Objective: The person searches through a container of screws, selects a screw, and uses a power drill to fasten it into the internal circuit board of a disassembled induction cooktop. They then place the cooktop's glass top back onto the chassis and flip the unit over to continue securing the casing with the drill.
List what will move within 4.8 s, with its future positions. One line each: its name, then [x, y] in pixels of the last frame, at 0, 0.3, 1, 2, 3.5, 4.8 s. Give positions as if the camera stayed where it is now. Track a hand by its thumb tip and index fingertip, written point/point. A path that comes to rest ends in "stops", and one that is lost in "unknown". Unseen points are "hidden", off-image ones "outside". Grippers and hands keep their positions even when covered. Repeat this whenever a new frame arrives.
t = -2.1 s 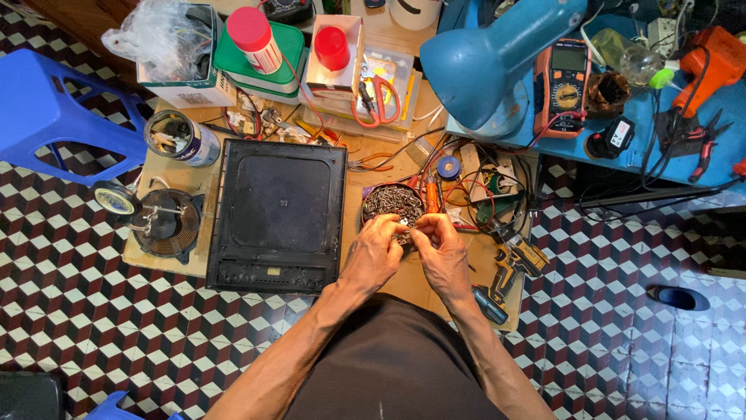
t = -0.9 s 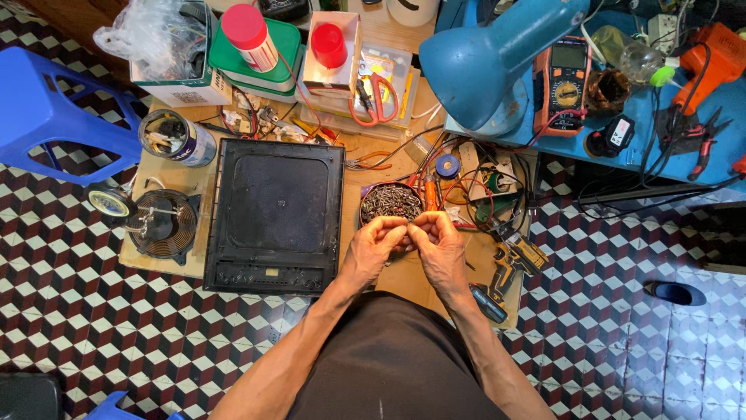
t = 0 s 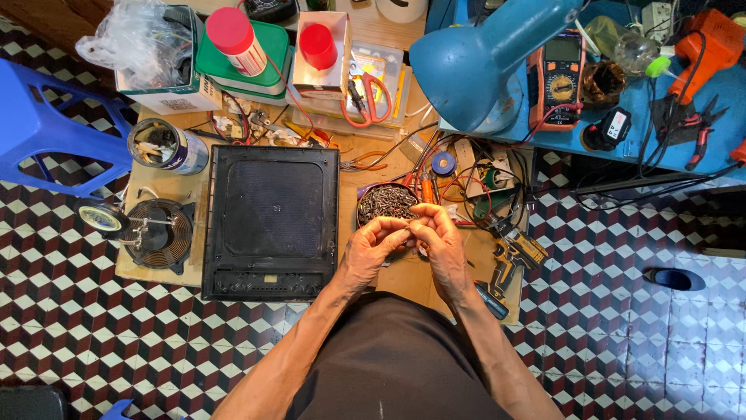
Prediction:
black glass cooktop top cover: [270, 222] [270, 222] [270, 222] [276, 225] [438, 214] [438, 214]
small metal screw: [410, 223] [409, 226] [384, 238] hidden [332, 227] [286, 249]
left hand: [401, 233]/[407, 227] [400, 232]/[407, 230] [375, 247]/[375, 242] [230, 238]/[232, 239] [319, 233]/[324, 231] [270, 251]/[282, 243]
right hand: [415, 225]/[412, 211] [416, 226]/[415, 211] [389, 235]/[387, 250] [338, 229]/[346, 230] [342, 233]/[340, 228] [292, 255]/[292, 255]

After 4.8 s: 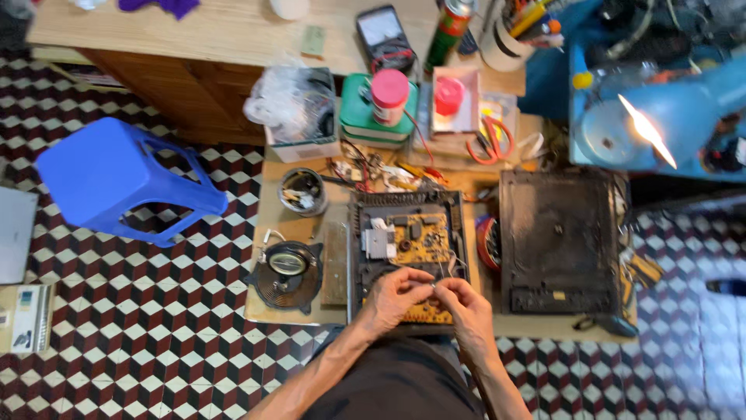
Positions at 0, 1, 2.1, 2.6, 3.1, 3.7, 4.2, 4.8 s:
small metal screw: [435, 283] [436, 295] [401, 242] [399, 243] [395, 240] hidden hidden hidden
left hand: [429, 287]/[431, 278] [428, 294]/[431, 296] [360, 296]/[358, 294] stops
right hand: [441, 289]/[435, 289] [442, 300]/[438, 296] [401, 245]/[404, 244] [401, 246]/[404, 245] [399, 247]/[402, 245] [398, 244]/[401, 242] [391, 238]/[400, 245] [400, 247]/[399, 241]

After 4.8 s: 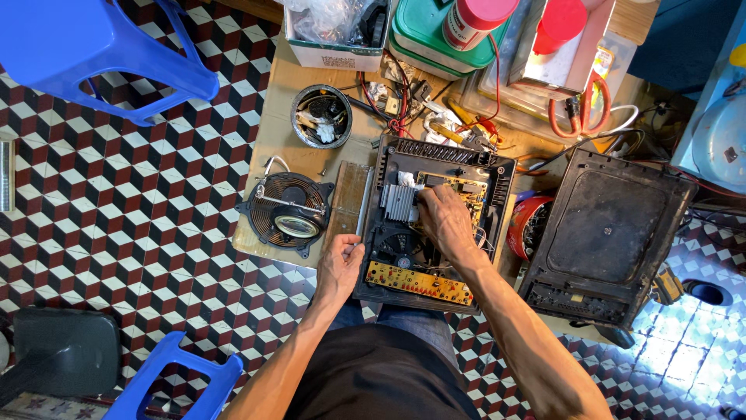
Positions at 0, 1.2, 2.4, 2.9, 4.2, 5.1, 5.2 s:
yellow and black cordless drill: [663, 289] [663, 289] [635, 288] [637, 351] [487, 266] [483, 257] [479, 252]
left hand: [362, 247]/[356, 240] [359, 251]/[354, 243] [512, 309]/[545, 270] [508, 298]/[538, 263] [411, 204]/[413, 193] stops
right hand: [421, 204]/[422, 196] [415, 208]/[416, 198] [622, 285]/[626, 277] [620, 351]/[628, 353] [459, 283]/[466, 266] [454, 273]/[465, 253] [455, 271]/[467, 249]

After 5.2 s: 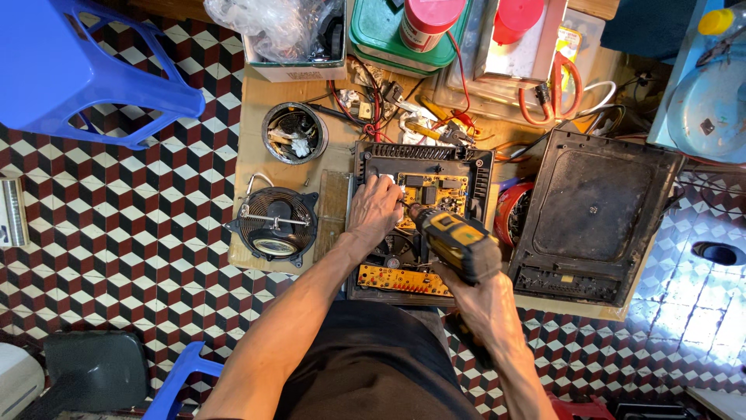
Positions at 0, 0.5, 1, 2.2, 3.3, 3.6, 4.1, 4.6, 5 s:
yellow and black cordless drill: [463, 249] [448, 225] [445, 224] [446, 223] [491, 257] [500, 274] [496, 277] [498, 280] [503, 281]
right hand: [440, 270]/[451, 246] [442, 247]/[445, 227] [440, 242]/[446, 224] [441, 241]/[447, 227] [465, 275]/[479, 255] [467, 290]/[474, 270] [453, 291]/[459, 276] stops

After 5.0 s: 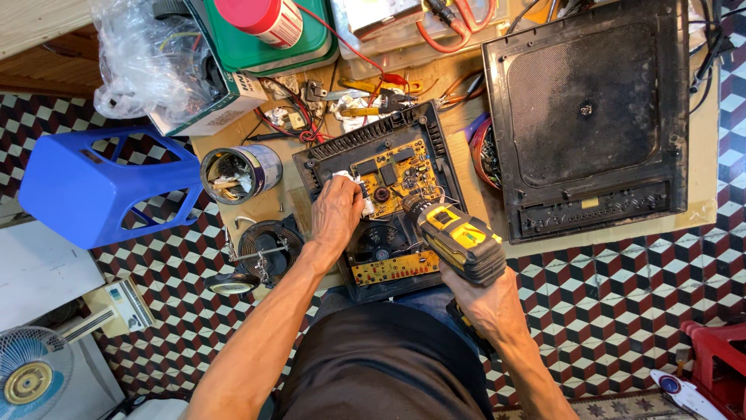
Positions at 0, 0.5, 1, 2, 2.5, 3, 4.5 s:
yellow and black cordless drill: [460, 245] [446, 244] [454, 247] [491, 273] [506, 281] [505, 280] outside
left hand: [359, 197]/[355, 192] [362, 201]/[355, 190] [361, 196]/[357, 187] [350, 204]/[343, 176] [348, 222]/[345, 182] [348, 224]/[347, 183] [450, 225]/[440, 215]
right hand: [444, 268]/[449, 248] [433, 269]/[436, 251] [439, 269]/[446, 247] [466, 285]/[470, 269] [482, 289]/[489, 276] [481, 292]/[491, 280] [735, 178]/[702, 162]

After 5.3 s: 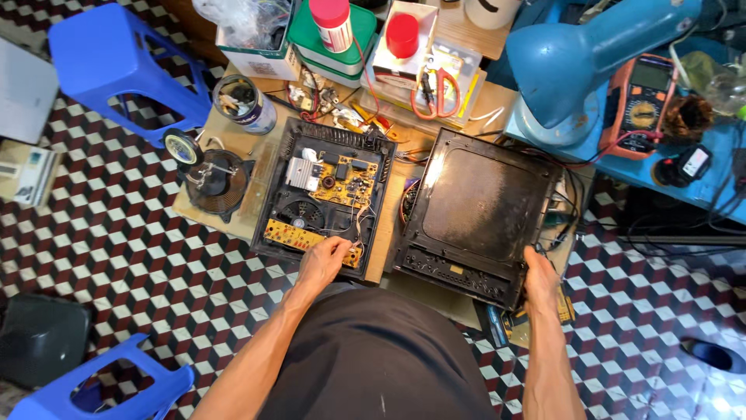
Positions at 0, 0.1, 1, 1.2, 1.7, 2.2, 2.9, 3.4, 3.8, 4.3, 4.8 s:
black glass cooktop top cover: [476, 218] [477, 219] [461, 225] [444, 231] [378, 228] [397, 212] [321, 196] stops
left hand: [348, 241]/[349, 243] [356, 247]/[357, 246] [528, 256]/[497, 216] [528, 240]/[486, 198] [385, 202]/[392, 199] [360, 197]/[346, 175] [301, 185]/[281, 174] [302, 190]/[285, 176] [293, 202]/[282, 203] [275, 246]/[267, 243] [270, 261]/[271, 262]
right hand: [529, 243]/[521, 243] [526, 239]/[517, 243] [526, 259]/[522, 244] [490, 254]/[492, 250] [437, 232]/[435, 213] [482, 224]/[483, 228] [386, 205]/[406, 208] [376, 206]/[391, 204] [378, 213]/[391, 213] [375, 191]/[406, 175] [378, 157]/[394, 143]

